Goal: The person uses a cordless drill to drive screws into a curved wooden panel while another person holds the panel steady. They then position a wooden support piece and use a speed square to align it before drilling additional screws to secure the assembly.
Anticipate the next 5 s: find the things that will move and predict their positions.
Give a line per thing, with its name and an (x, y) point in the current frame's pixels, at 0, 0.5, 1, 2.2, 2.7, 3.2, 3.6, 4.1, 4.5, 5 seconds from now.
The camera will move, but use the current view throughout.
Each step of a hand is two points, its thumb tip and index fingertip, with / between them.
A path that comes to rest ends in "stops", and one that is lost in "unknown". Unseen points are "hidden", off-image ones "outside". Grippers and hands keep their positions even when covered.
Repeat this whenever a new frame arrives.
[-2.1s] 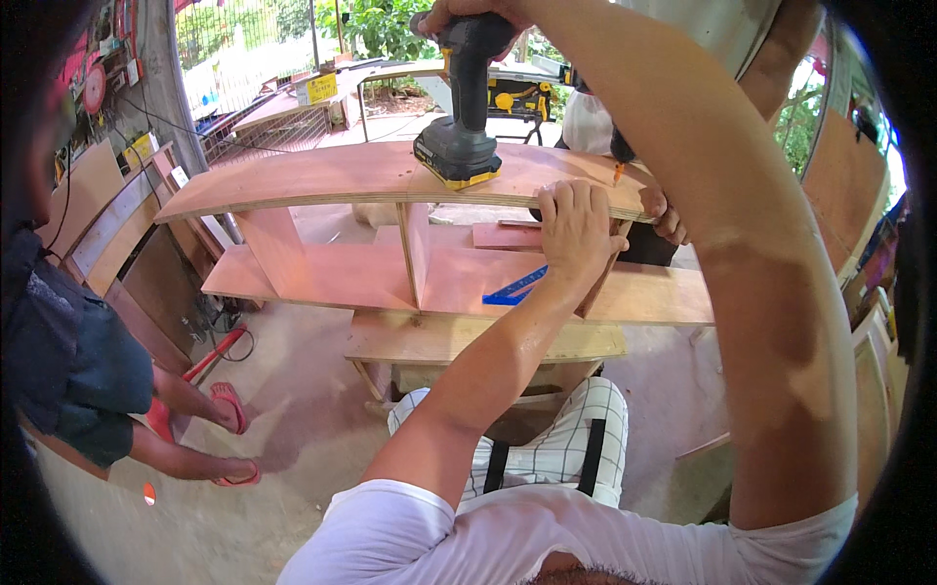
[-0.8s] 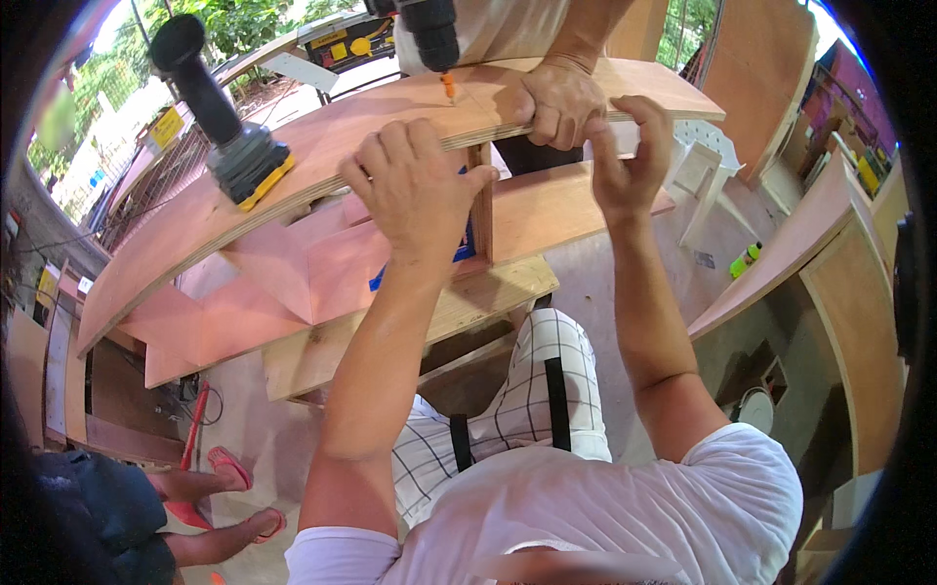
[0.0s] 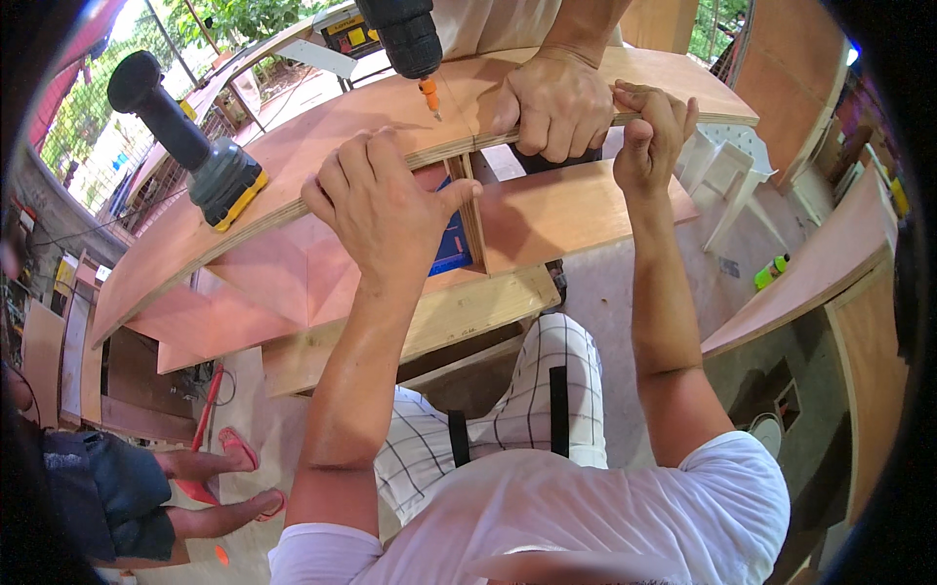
right hand: (636, 126)/(618, 95) (634, 96)/(617, 83) (494, 102)/(489, 109) (598, 55)/(560, 21) (490, 372)/(474, 374) (466, 401)/(459, 399) (470, 379)/(458, 375) (703, 324)/(609, 36) (560, 414)/(510, 149) (494, 118)/(514, 51)

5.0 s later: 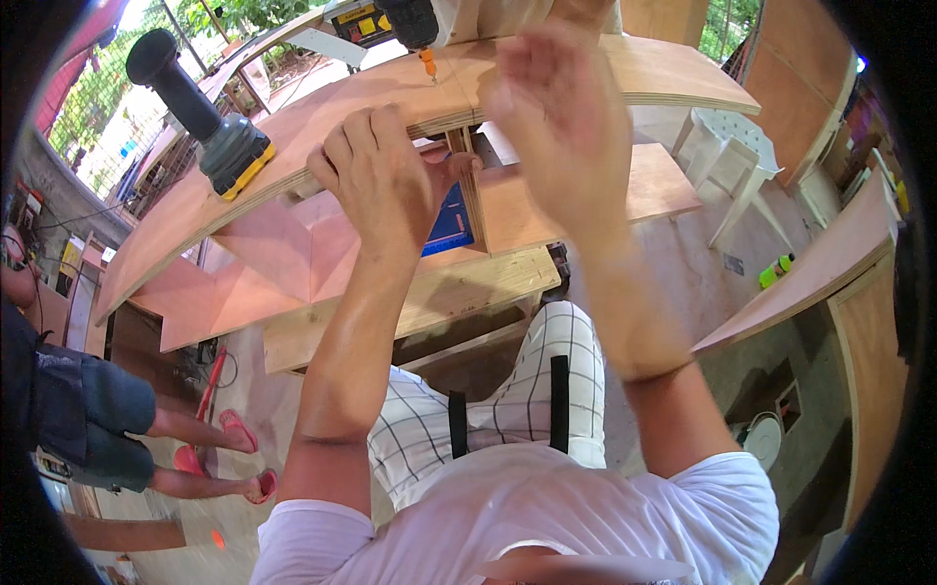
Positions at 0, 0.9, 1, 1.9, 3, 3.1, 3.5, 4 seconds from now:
orange and black cordless drill: (410, 19) (424, 31) (423, 29) (425, 36) (417, 22) stops
right hand: (493, 86)/(515, 29) (386, 13)/outside (386, 8)/outside (390, 20)/(402, 13) (568, 172)/(566, 152) (528, 200)/(527, 190) (471, 240)/(498, 179) (461, 247)/(483, 191)

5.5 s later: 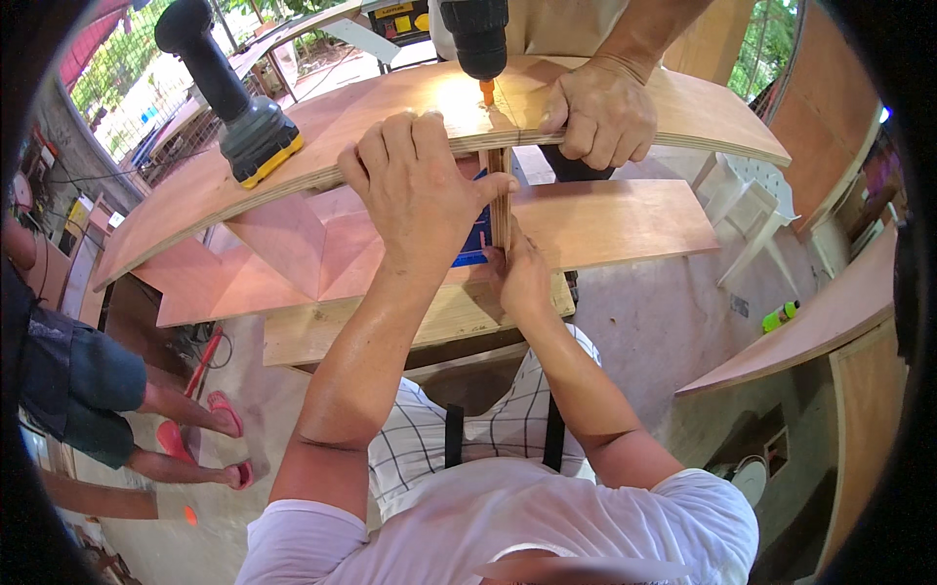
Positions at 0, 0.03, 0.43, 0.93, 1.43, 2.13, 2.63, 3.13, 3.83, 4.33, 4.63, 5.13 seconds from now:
left hand: (498, 182)/(438, 128) (498, 183)/(437, 129) (503, 178)/(438, 122) (497, 175)/(442, 125) (503, 178)/(444, 115) (509, 180)/(451, 115) (505, 179)/(448, 117) (511, 182)/(448, 115) (495, 175)/(443, 121) (500, 179)/(445, 121) (509, 180)/(449, 111) (521, 165)/(463, 107)
right hand: (492, 252)/(506, 210) (493, 251)/(505, 210) (487, 251)/(507, 205) (485, 253)/(506, 203) (495, 245)/(505, 214) (502, 243)/(510, 214) (501, 244)/(507, 219) (499, 246)/(509, 211) (488, 252)/(512, 207) (489, 252)/(513, 211) (492, 248)/(509, 216) (501, 231)/(511, 213)

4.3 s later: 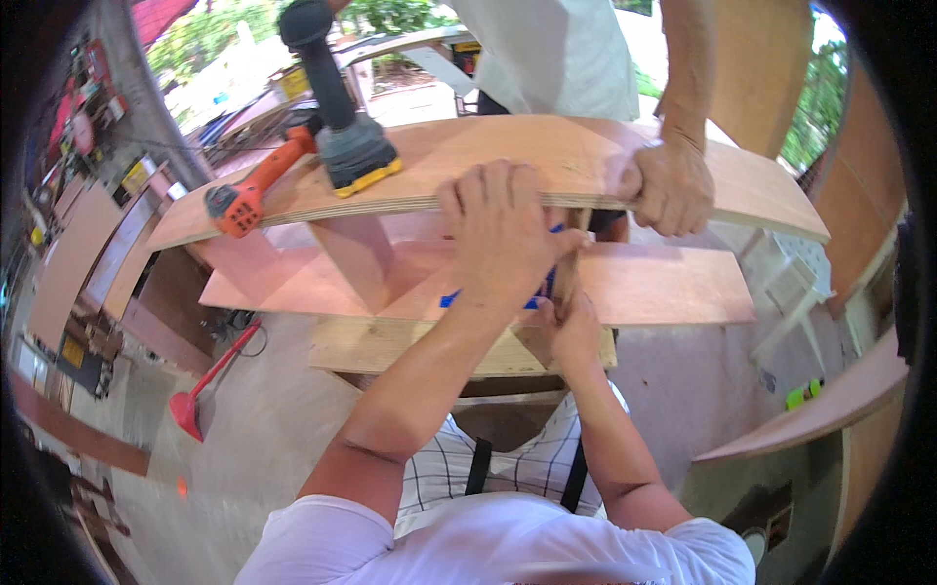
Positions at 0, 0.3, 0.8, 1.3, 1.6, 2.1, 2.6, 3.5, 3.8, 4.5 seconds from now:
left hand: (570, 239)/(530, 177) (578, 241)/(536, 169) (589, 227)/(545, 166) (581, 238)/(542, 170) (571, 235)/(530, 169) (566, 238)/(528, 174) (570, 240)/(530, 178) (566, 239)/(525, 175) (565, 238)/(526, 175) (577, 242)/(529, 172)
right hand: (544, 304)/(571, 269) (547, 301)/(567, 273) (558, 286)/(569, 270) (553, 305)/(571, 285) (541, 303)/(572, 263) stops

